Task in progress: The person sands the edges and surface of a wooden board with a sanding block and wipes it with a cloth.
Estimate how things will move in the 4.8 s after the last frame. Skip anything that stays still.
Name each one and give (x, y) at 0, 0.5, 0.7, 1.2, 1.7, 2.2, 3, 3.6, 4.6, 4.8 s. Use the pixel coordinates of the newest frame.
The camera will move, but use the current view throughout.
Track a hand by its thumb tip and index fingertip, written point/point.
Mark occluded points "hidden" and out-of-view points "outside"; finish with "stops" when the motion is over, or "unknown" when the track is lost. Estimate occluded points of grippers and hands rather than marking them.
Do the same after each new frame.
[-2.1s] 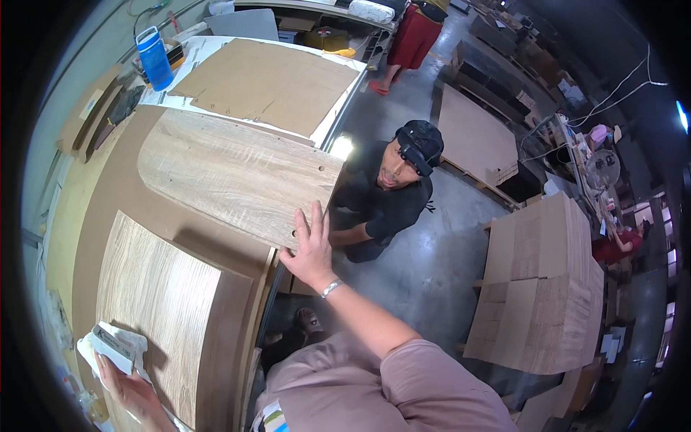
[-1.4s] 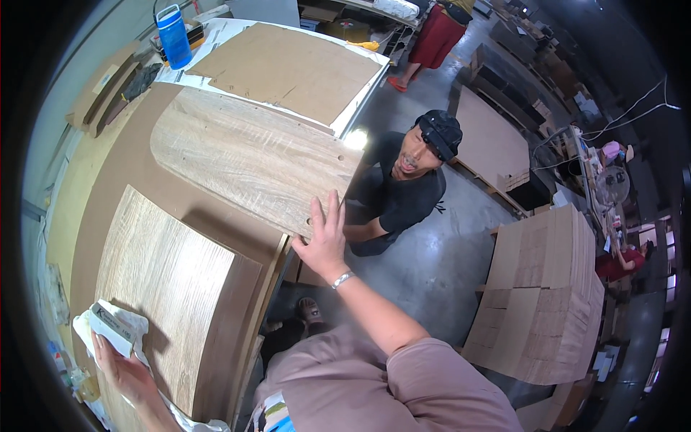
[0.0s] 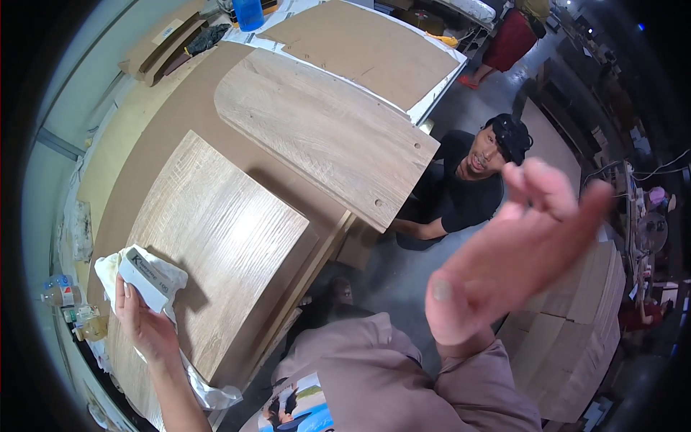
grey sanding block: (145, 279) (141, 276) (140, 276) (143, 275) (147, 277) (140, 274) (74, 306) outside (139, 403) (115, 373)
stained white cloth: (164, 276) (168, 275) (169, 277) (169, 276) (172, 278) (169, 277) (156, 316) (153, 302) stops
left hand: (126, 288)/(126, 261) (120, 288)/(121, 262) (120, 287)/(121, 262) (123, 287)/(125, 263) (126, 288)/(127, 263) (120, 286)/(122, 263) (76, 324)/(75, 293) outside (142, 405)/(129, 395) (120, 379)/(109, 368)
right hand: (420, 266)/(603, 183) (357, 221)/(373, 184) (355, 226)/(365, 196) (357, 231)/(359, 199) (360, 228)/(359, 201) (359, 228)/(359, 200) (279, 262)/(272, 234) (177, 346)/(143, 329) (167, 336)/(147, 336) (168, 337)/(148, 335)

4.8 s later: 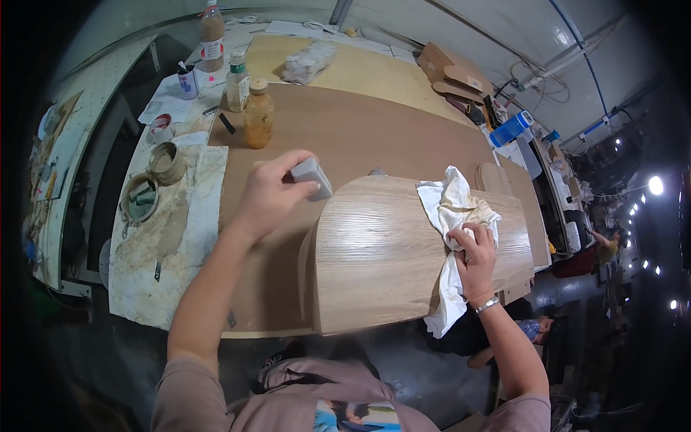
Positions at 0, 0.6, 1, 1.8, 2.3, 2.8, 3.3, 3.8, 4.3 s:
grey sanding block: (312, 179) (306, 332) (301, 339) (478, 245) (486, 245) (488, 252) (491, 252) (458, 289) (284, 285)
stained white cloth: (457, 221) (457, 224) (459, 221) (397, 241) (334, 284) (402, 212) (389, 278) (402, 322) (305, 333)
wooden board with rounded corner: (423, 251) (423, 251) (423, 251) (423, 251) (423, 251) (423, 251) (423, 251) (423, 251) (449, 242)
left hand: (310, 192)/(313, 168) (308, 340)/(306, 312) (306, 350)/(304, 320) (399, 294)/(429, 244) (313, 309)/(326, 290) (383, 243)/(398, 222) (373, 315)/(395, 301) (398, 329)/(416, 298) (273, 332)/(250, 290)
right hand: (462, 252)/(454, 235) (461, 251)/(454, 234) (460, 247)/(455, 231) (487, 256)/(487, 241) (500, 253)/(498, 241) (499, 257)/(498, 245) (502, 258)/(500, 245) (462, 297)/(478, 277) (429, 311)/(456, 263)

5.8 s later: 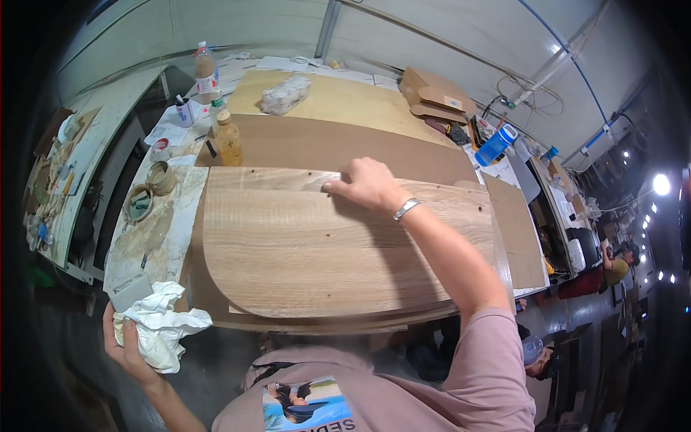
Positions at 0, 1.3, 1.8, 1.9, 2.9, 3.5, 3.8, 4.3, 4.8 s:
grey sanding block: (131, 292) (308, 213) (279, 202) (270, 192) (210, 199) (157, 231) (153, 226) (154, 230) (155, 233)
stained white cloth: (162, 324) (191, 295) (198, 299) (200, 305) (214, 254) (207, 257) stops
wooden board with rounded corner: (351, 243) (335, 252) stops
left hand: (124, 319)/(115, 296) (168, 291)/(156, 269) (175, 293)/(166, 276) (176, 296)/(167, 280) (197, 245)/(186, 214) (157, 237)/(153, 227) (155, 231)/(150, 222) (157, 234)/(149, 232) (158, 235)/(150, 235)
right hand: (325, 185)/(348, 184) (303, 231)/(302, 209) (276, 200)/(283, 194) (263, 190)/(271, 188) (211, 210)/(214, 194) (228, 227)/(223, 204) stops

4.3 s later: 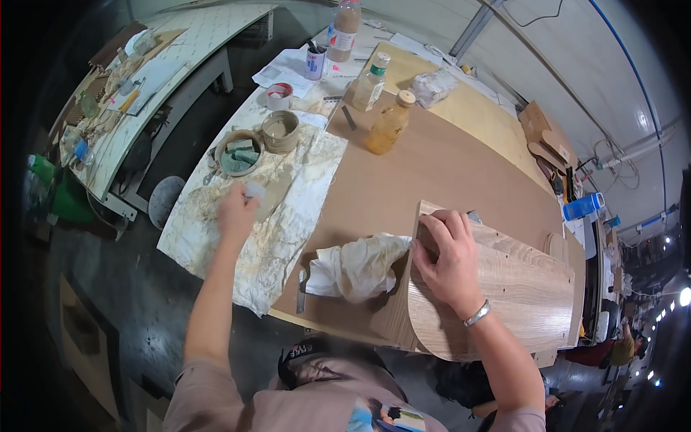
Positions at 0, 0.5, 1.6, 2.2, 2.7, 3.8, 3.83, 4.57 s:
grey sanding block: (254, 192) (255, 196) (308, 215) (388, 267) (399, 193) (520, 260) (517, 260) (513, 249)
stained white cloth: (356, 267) (356, 267) (356, 267) (356, 267) (356, 267) (346, 244) (363, 253) (396, 202)
left hand: (257, 198)/(246, 193) (259, 200)/(247, 197) (292, 211)/(300, 203) (387, 275)/(386, 245) (397, 204)/(398, 182) (340, 255)/(347, 234) (354, 265)/(363, 243) (405, 186)/(405, 171)

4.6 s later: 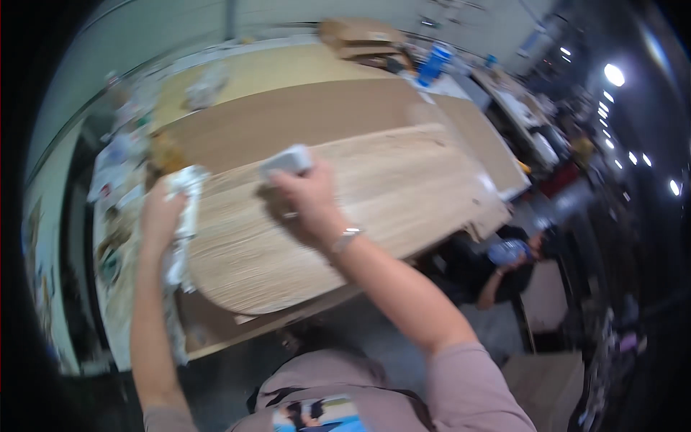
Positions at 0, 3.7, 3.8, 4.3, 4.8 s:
grey sanding block: (285, 163) (216, 144) (241, 163) (277, 162) (290, 169)
stained white cloth: (186, 211) (126, 217) (147, 203) (175, 213) (153, 214)
left hand: (182, 194)/(180, 182) (122, 205)/(113, 197) (141, 213)/(126, 213) (175, 211)/(163, 205) (155, 219)/(150, 203)
right hand: (274, 178)/(278, 172) (220, 166)/(230, 157) (235, 167)/(244, 163) (267, 169)/(271, 161) (279, 176)/(285, 165)

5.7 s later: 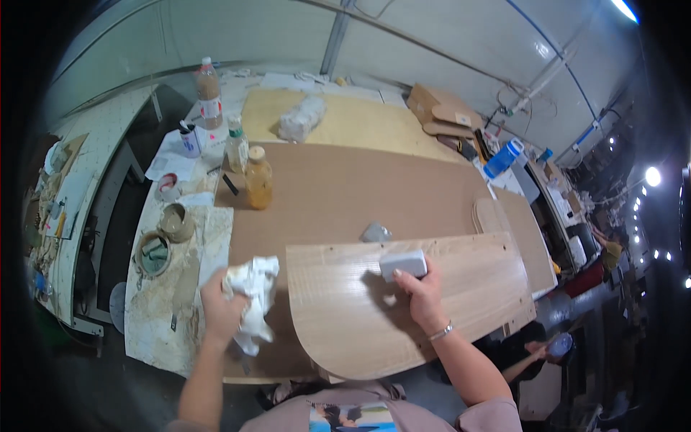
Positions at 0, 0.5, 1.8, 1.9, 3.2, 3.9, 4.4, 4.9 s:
grey sanding block: (403, 265) (411, 270) (365, 230) (375, 229) (417, 231) (415, 230) (416, 232) (348, 221)
stained white cloth: (254, 297) (261, 326) (265, 329) (266, 329) (336, 248) (300, 244) (290, 217) (262, 259)
left hand: (246, 292)/(244, 274) (264, 321)/(254, 312) (269, 329)/(262, 316) (270, 330)/(263, 316) (350, 242)/(361, 225) (296, 259)/(297, 236) (285, 229)/(292, 211) (256, 272)/(256, 249)
right hand: (395, 272)/(397, 260) (406, 273)/(408, 267) (355, 240)/(365, 234) (361, 238)/(370, 233) (411, 231)/(413, 229) (409, 229)/(411, 231) (412, 228)/(413, 231) (337, 233)/(347, 230)

